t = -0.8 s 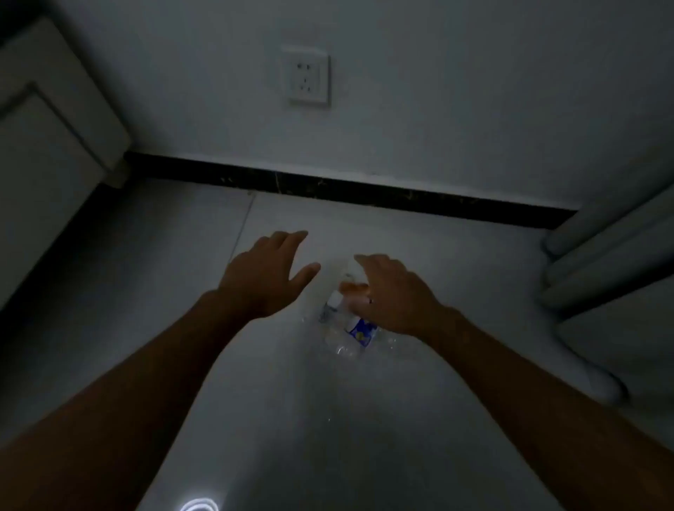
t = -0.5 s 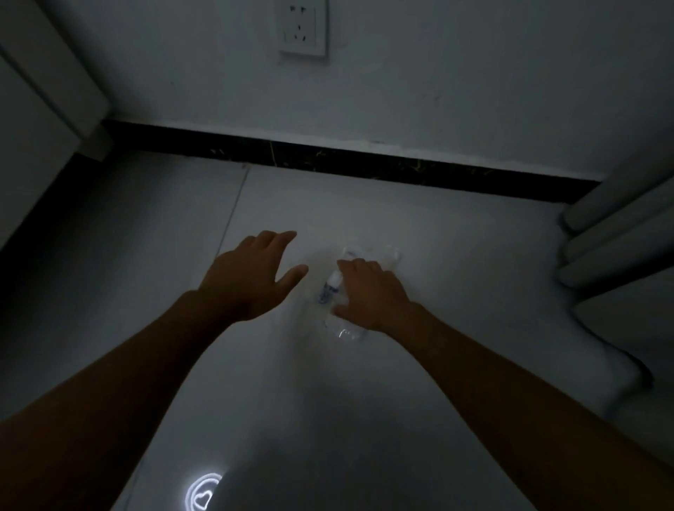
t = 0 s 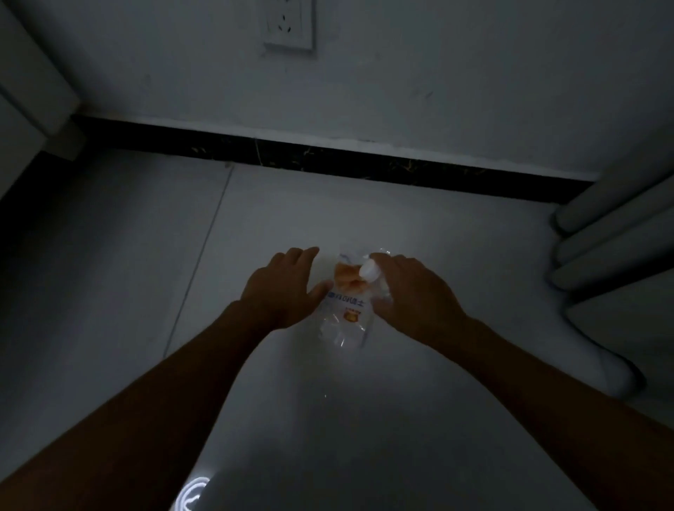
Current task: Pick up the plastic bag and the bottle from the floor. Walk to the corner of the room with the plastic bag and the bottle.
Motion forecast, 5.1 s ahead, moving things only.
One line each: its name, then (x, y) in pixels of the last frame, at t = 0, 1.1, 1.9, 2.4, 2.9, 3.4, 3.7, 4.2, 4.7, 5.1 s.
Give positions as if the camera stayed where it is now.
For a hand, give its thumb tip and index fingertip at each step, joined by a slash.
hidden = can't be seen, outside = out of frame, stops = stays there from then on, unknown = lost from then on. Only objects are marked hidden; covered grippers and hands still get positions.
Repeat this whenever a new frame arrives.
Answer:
clear plastic bag with orange print: (349, 290) (355, 191) hidden hidden hidden hidden hidden hidden hidden hidden
clear bottle with white cap and blue label: (388, 295) (474, 216) hidden hidden hidden hidden hidden hidden hidden hidden
left hand: (334, 280)/(315, 244) (337, 245)/(327, 203) unknown
right hand: (371, 300)/(372, 259) (420, 237)/(432, 179) unknown

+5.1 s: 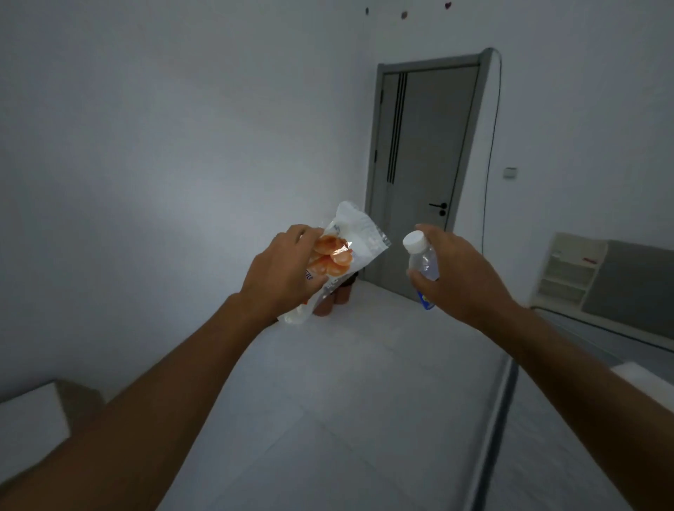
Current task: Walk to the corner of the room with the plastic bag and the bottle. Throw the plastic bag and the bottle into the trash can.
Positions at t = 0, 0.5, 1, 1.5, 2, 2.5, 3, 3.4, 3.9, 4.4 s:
clear plastic bag with orange print: (331, 260) (339, 213) (343, 188) (359, 175) (366, 173) (356, 166) (349, 164) (338, 170) (331, 178) (326, 207)
clear bottle with white cap and blue label: (428, 278) (391, 221) (377, 192) (389, 179) (391, 173) (377, 165) (364, 164) (355, 169) (348, 178) (342, 204)
left hand: (328, 276)/(321, 233) (339, 223)/(335, 198) (342, 195)/(340, 177) (359, 182)/(357, 169) (366, 178)/(364, 168) (355, 171)/(353, 163) (347, 169)/(343, 161) (336, 176)/(331, 168) (329, 184)/(323, 176) (328, 212)/(321, 206)
right hand: (409, 271)/(419, 230) (381, 220)/(388, 198) (371, 189)/(377, 175) (383, 177)/(386, 168) (386, 171)/(388, 164) (373, 165)/(374, 159) (359, 166)/(359, 160) (349, 171)/(347, 165) (342, 179)/(340, 174) (338, 205)/(335, 201)

